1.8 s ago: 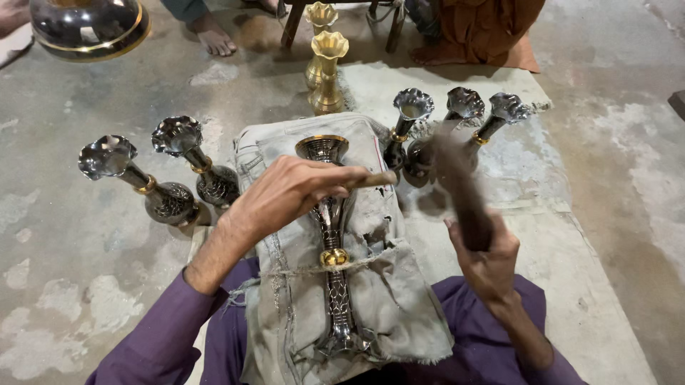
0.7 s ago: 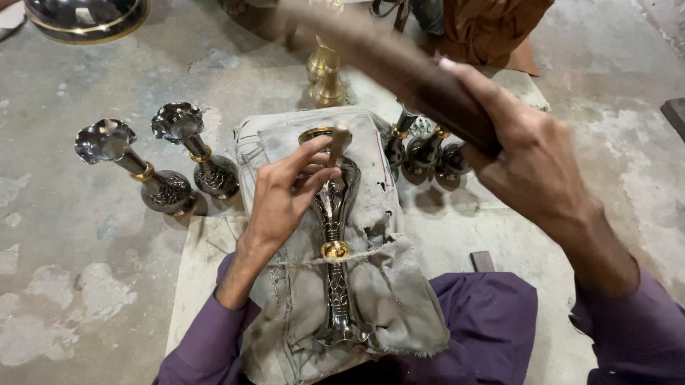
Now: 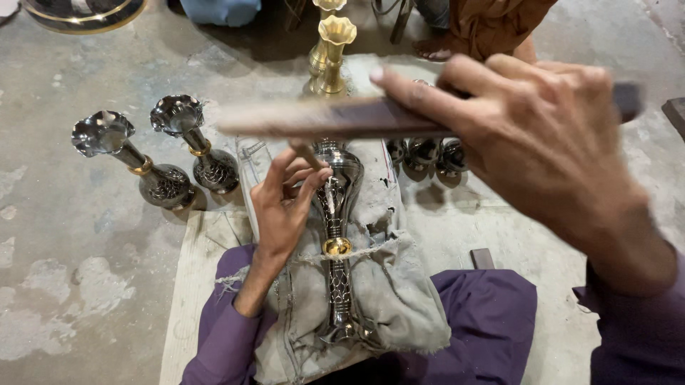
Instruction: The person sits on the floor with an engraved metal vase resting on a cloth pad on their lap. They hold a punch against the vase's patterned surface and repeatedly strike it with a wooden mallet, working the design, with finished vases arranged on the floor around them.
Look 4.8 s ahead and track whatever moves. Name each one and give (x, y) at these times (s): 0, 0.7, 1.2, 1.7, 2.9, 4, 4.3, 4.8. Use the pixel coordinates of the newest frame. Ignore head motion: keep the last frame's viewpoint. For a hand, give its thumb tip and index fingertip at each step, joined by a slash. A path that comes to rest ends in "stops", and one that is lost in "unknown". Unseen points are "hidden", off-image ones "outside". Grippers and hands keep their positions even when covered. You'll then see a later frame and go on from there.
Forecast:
long wooden mallet stick: (412, 115) (422, 160) (493, 177) (483, 157) (450, 142) (444, 167) (450, 171) (487, 144)
slim metal punch: (309, 156) (372, 159) (374, 173) (363, 167) (339, 151) (348, 161) (342, 160) (365, 165)
left hand: (321, 172)/(306, 146) (347, 180)/(370, 155) (350, 186)/(374, 161) (339, 179)/(362, 155) (333, 172)/(337, 135) (336, 180)/(345, 147) (335, 178)/(340, 140) (349, 184)/(361, 153)
right hand: (445, 114)/(402, 74) (449, 202)/(445, 153) (467, 203)/(490, 181) (473, 195)/(483, 149) (474, 194)/(479, 136) (483, 202)/(486, 157) (473, 213)/(476, 168) (481, 204)/(505, 151)

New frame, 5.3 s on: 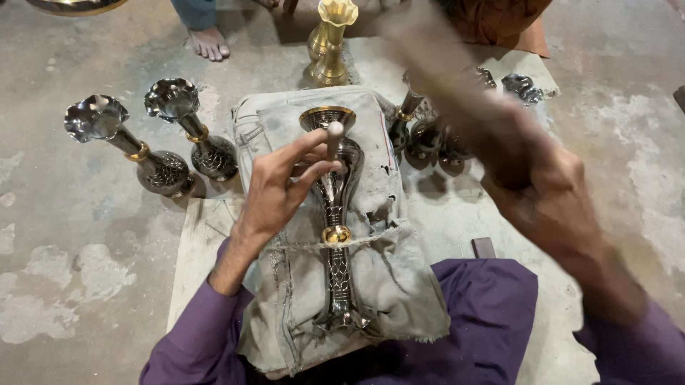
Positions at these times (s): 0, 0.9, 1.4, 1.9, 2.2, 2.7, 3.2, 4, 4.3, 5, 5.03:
long wooden mallet stick: (471, 105) (456, 156) (451, 178) (498, 201) (447, 187) (446, 166) (453, 142) (443, 127) (408, 116) (397, 110) (392, 109)
slim metal punch: (333, 144) (345, 152) (370, 155) (380, 167) (375, 163) (354, 150) (344, 149) (294, 161) (296, 168) stops
left hand: (330, 164)/(330, 129) (338, 166)/(343, 131) (352, 177)/(371, 152) (354, 179)/(380, 159) (349, 176)/(375, 155) (341, 173)/(351, 133) (334, 168)/(340, 132) (318, 177)/(295, 151) (316, 179)/(293, 159) stops
right hand: (480, 162)/(479, 109) (487, 172)/(492, 134) (472, 213)/(483, 171) (470, 215)/(486, 186) (466, 218)/(482, 183) (474, 200)/(470, 158) (483, 163)/(483, 122) (467, 150)/(439, 108) (423, 111)/(371, 84) (410, 101)/(348, 79) (407, 105)/(346, 78)

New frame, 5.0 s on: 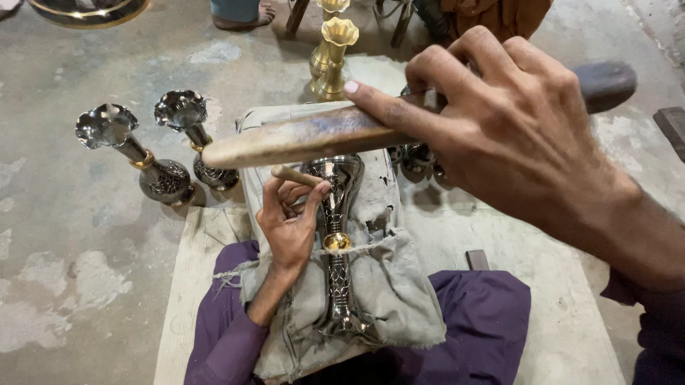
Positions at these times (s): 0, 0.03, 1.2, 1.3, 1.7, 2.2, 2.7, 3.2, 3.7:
long wooden mallet stick: (401, 122) (397, 121) (444, 156) (459, 173) (440, 166) (424, 131) (426, 137) (510, 186) (452, 187)
slim metal punch: (300, 178) (299, 177) (360, 169) (367, 174) (308, 167) (304, 174) (305, 185) (237, 203) (304, 176)
left hand: (322, 187)/(296, 168) (322, 187)/(296, 169) (349, 190)/(358, 159) (351, 193)/(365, 164) (325, 185)/(306, 158) (322, 187)/(298, 162) (316, 188)/(295, 174) (262, 215)/(232, 192) (319, 199)/(291, 163)
right hand: (413, 114)/(359, 94) (410, 118)/(357, 93) (470, 183)/(472, 138) (462, 197)/(463, 152) (463, 192)/(449, 146) (428, 131)/(388, 98) (396, 140)/(340, 112) (432, 245)/(445, 220) (449, 241)/(450, 205)

